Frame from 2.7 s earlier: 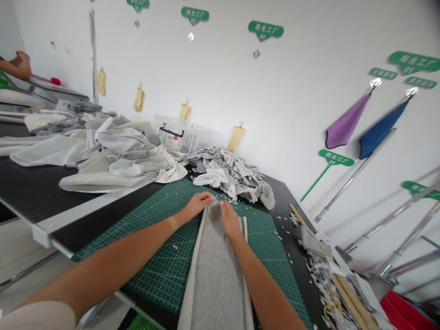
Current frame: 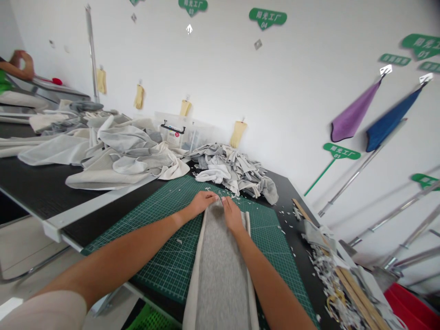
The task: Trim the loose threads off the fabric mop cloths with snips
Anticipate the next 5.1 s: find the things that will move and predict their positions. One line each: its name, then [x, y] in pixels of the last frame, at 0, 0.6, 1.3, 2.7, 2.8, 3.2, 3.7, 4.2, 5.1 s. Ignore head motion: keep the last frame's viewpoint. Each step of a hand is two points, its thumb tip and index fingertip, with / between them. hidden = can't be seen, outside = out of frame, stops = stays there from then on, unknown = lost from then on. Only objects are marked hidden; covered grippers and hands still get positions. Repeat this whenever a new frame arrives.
grey mop cloth with cream edges: [221, 270] [222, 264] [213, 258] [212, 267] stops
small thread snips: [222, 202] [246, 207] [249, 210] stops
left hand: [218, 197]/[219, 200] [208, 193]/[209, 196] [200, 190]/[204, 189] [238, 207]/[236, 209] [239, 207]/[237, 210] [240, 212]/[237, 213] [239, 212]/[233, 214] [240, 211]/[233, 214] [240, 210]/[237, 215]
right hand: [226, 199]/[223, 207] [241, 207]/[244, 210] [246, 212]/[250, 218] [242, 210]/[242, 213] stops

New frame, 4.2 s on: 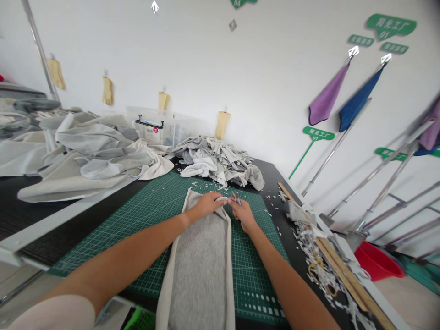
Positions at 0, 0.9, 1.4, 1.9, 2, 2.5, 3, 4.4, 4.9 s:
small thread snips: [236, 200] [237, 201] [229, 201] stops

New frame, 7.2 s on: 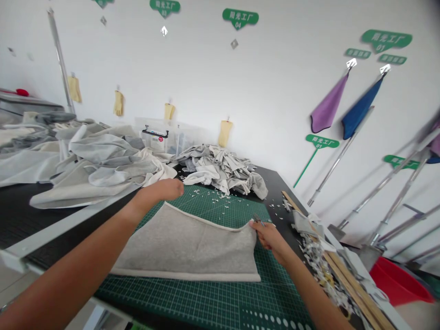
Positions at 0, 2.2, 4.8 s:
left hand: [189, 196]/[188, 198] [249, 220]/[248, 225] [249, 221]/[247, 221]

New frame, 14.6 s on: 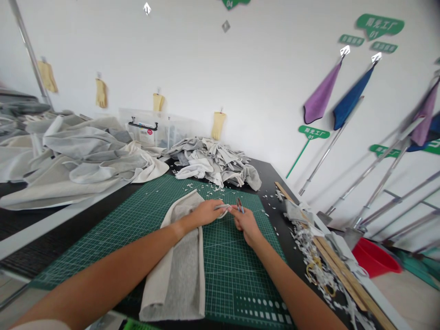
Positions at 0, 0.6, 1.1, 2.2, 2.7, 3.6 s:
small thread snips: [241, 206] [239, 208] [241, 207] [237, 209] [234, 209] [228, 210]

